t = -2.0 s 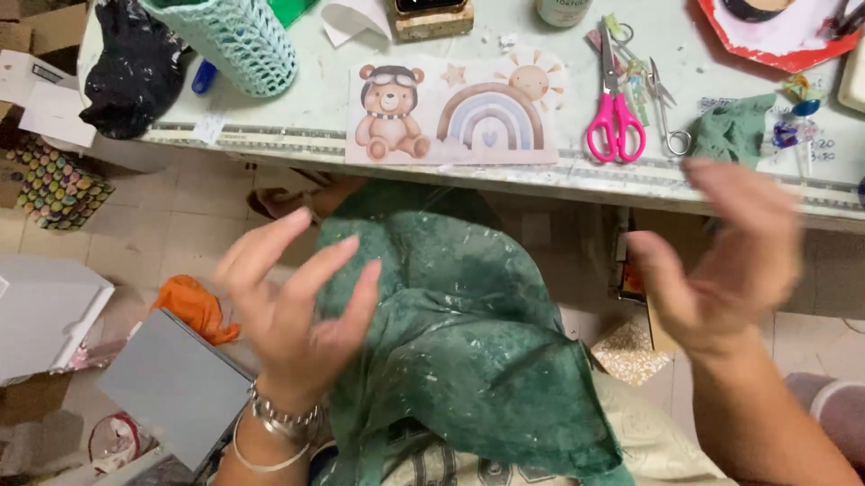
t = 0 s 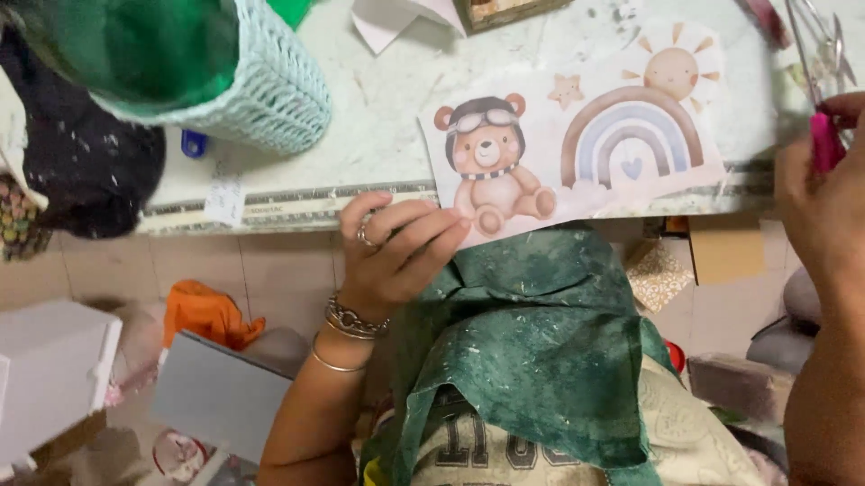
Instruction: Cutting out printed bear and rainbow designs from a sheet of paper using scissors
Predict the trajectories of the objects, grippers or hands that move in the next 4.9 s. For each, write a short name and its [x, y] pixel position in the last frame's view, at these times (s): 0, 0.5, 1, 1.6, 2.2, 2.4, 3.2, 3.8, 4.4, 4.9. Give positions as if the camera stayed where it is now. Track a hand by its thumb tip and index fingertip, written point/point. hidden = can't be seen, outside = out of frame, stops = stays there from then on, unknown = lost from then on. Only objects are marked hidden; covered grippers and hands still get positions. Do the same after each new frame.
paper sheet printed with bear and rainbow: [570, 146] [583, 171] [595, 215] [567, 181] [549, 159] [555, 174] [590, 174] [572, 171] [556, 166] [557, 166]
pink-handled scissors: [822, 119] [654, 254] [709, 221] outside [714, 310] [702, 303] [709, 280] [691, 273] stops
left hand: [450, 219]/[462, 224] [506, 271]/[492, 277] [473, 279]/[488, 255] [613, 253]/[609, 256] [611, 238]/[618, 228] [627, 236]/[617, 215] [685, 239]/[684, 234] [671, 232]/[674, 219] [656, 232]/[649, 209] [655, 231]/[643, 207]
right hand: [803, 135]/[817, 108] [632, 249]/[610, 254] [657, 273]/[651, 279] [843, 258]/[845, 165] [692, 367]/[683, 302] [670, 364]/[669, 299] [663, 341]/[654, 282] [654, 333]/[649, 289] stops

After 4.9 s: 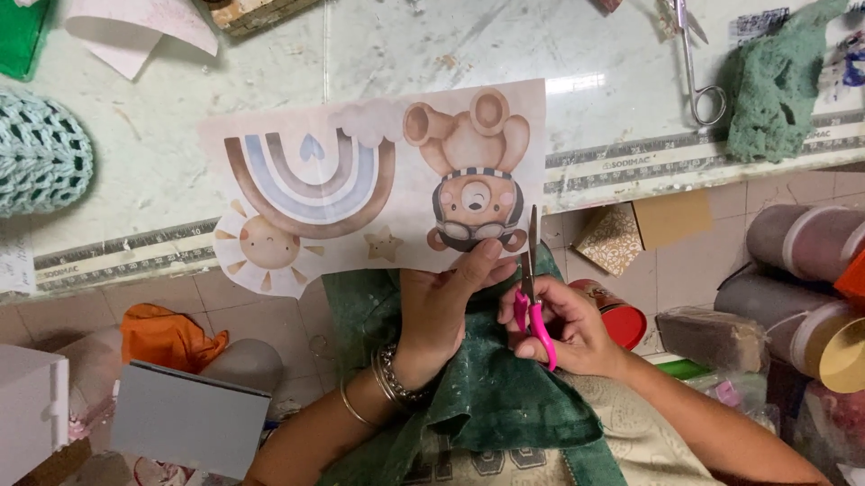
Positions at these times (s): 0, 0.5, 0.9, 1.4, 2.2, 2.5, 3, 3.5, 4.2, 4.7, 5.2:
paper sheet printed with bear and rainbow: [378, 182] [374, 167] [372, 164] [373, 150] [355, 155] [360, 156] [360, 156] [358, 155] [359, 157] [356, 162] [352, 163]
pink-handled scissors: [530, 289] [519, 293] [516, 292] [511, 298] [502, 302] [501, 301] [500, 301] [499, 303] [500, 304] [506, 301] [507, 299]
left hand: [493, 244]/[488, 214] [479, 238]/[473, 215] [481, 249]/[475, 224] [470, 248]/[468, 224] [453, 259]/[449, 237] [455, 263]/[450, 240] [453, 263]/[447, 236] [447, 266]/[439, 234] [443, 269]/[431, 230] [444, 274]/[429, 235] [437, 270]/[425, 230]
right hand: [516, 348]/[508, 303] [509, 353]/[498, 308] [507, 352]/[497, 307] [502, 356]/[491, 312] [501, 361]/[484, 323] [504, 362]/[484, 319] [504, 359]/[484, 318] [504, 362]/[484, 321] [511, 359]/[489, 320] [522, 354]/[496, 317] [525, 350]/[496, 310]

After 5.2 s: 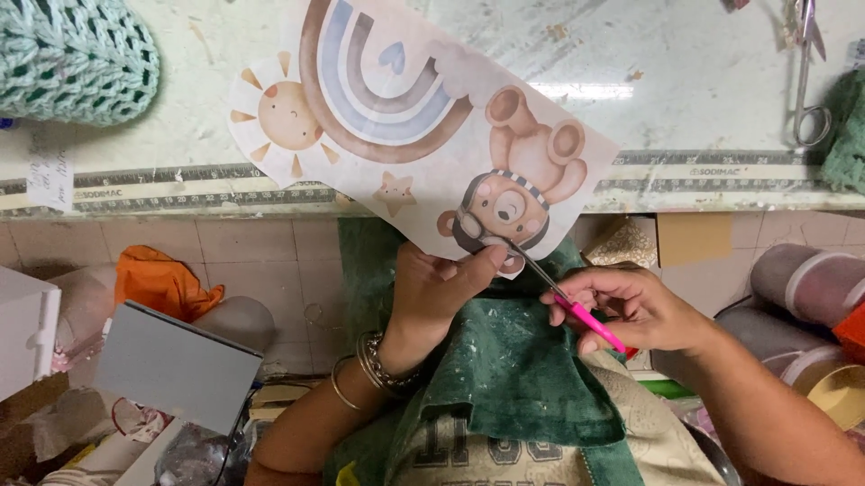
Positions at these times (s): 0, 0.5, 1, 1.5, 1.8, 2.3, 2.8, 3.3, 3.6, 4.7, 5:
paper sheet printed with bear and rainbow: [424, 128] [423, 134] [424, 145] [430, 185] [441, 195] [450, 192] [454, 202] [455, 208] [454, 203] stops
pink-handled scissors: [562, 294] [564, 296] [558, 294] [568, 291] [578, 283] stops
left hand: [495, 254]/[486, 210] [491, 249]/[477, 213] [500, 246]/[485, 199] [514, 252]/[506, 201] [530, 257]/[521, 218] [545, 243]/[551, 281] [544, 246]/[544, 296] [558, 267]/[541, 313] [562, 262]/[542, 321] [543, 256]/[527, 216] [541, 252]/[530, 218]
right hand: [575, 348]/[548, 303] [573, 352]/[548, 303] [570, 358]/[536, 305] [570, 359]/[540, 299] [582, 354]/[546, 292] [578, 349]/[549, 270] [561, 356]/[548, 290] stops

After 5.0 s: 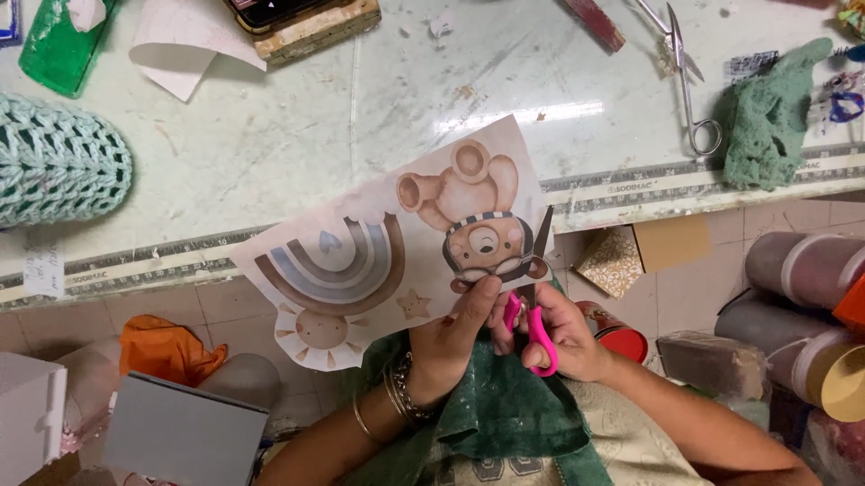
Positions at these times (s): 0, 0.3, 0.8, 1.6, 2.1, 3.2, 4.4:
paper sheet printed with bear and rainbow: [396, 243] [393, 241] [383, 236] [381, 227] [378, 226] [377, 205] [380, 185]
left hand: [482, 279]/[470, 249] [477, 273]/[473, 252] [475, 280]/[458, 241] [467, 277]/[440, 229] [455, 274]/[431, 227] [449, 273]/[431, 233] [440, 265]/[424, 226]

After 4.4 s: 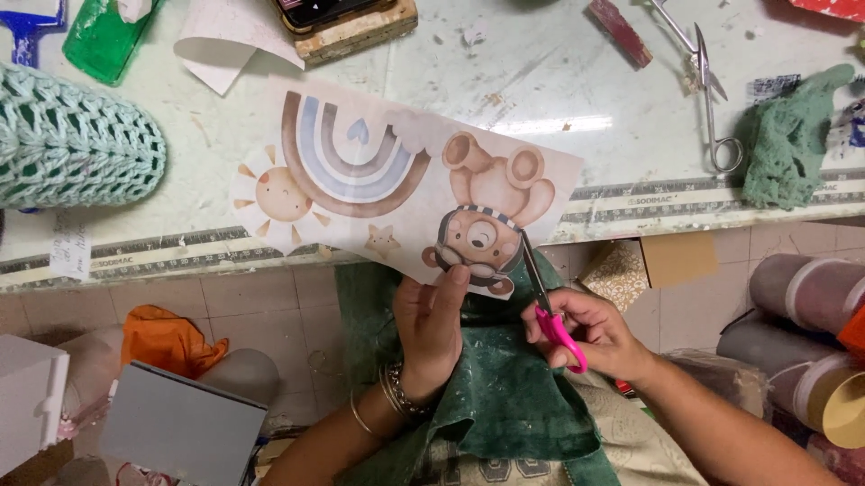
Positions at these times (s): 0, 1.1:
pink-handled scissors: [545, 305] [749, 252]
left hand: [457, 268]/[443, 229] [448, 270]/[481, 267]
right hand: [547, 361]/[528, 316] [745, 304]/[753, 285]

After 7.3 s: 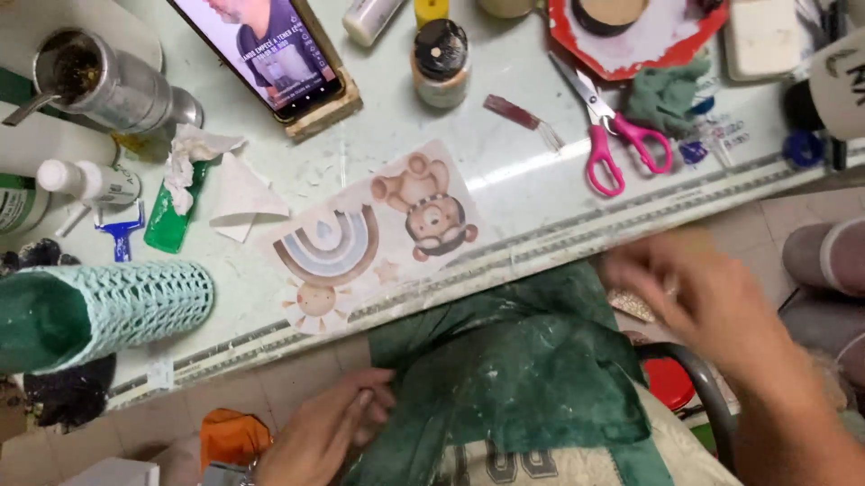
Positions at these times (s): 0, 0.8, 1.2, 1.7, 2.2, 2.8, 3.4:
paper sheet printed with bear and rainbow: [372, 240] [372, 240] [372, 240] [390, 258] [418, 289] [425, 288] [377, 287]
pink-handled scissors: [608, 124] [660, 150] [678, 236] [595, 302] [565, 294] [576, 307] [577, 372]
right hand: [620, 272]/[614, 259] [656, 150]/[673, 150] [641, 254]/[632, 241] [559, 311]/[548, 316] [516, 303]/[516, 311] [532, 314]/[526, 299] [613, 428]/[574, 361]

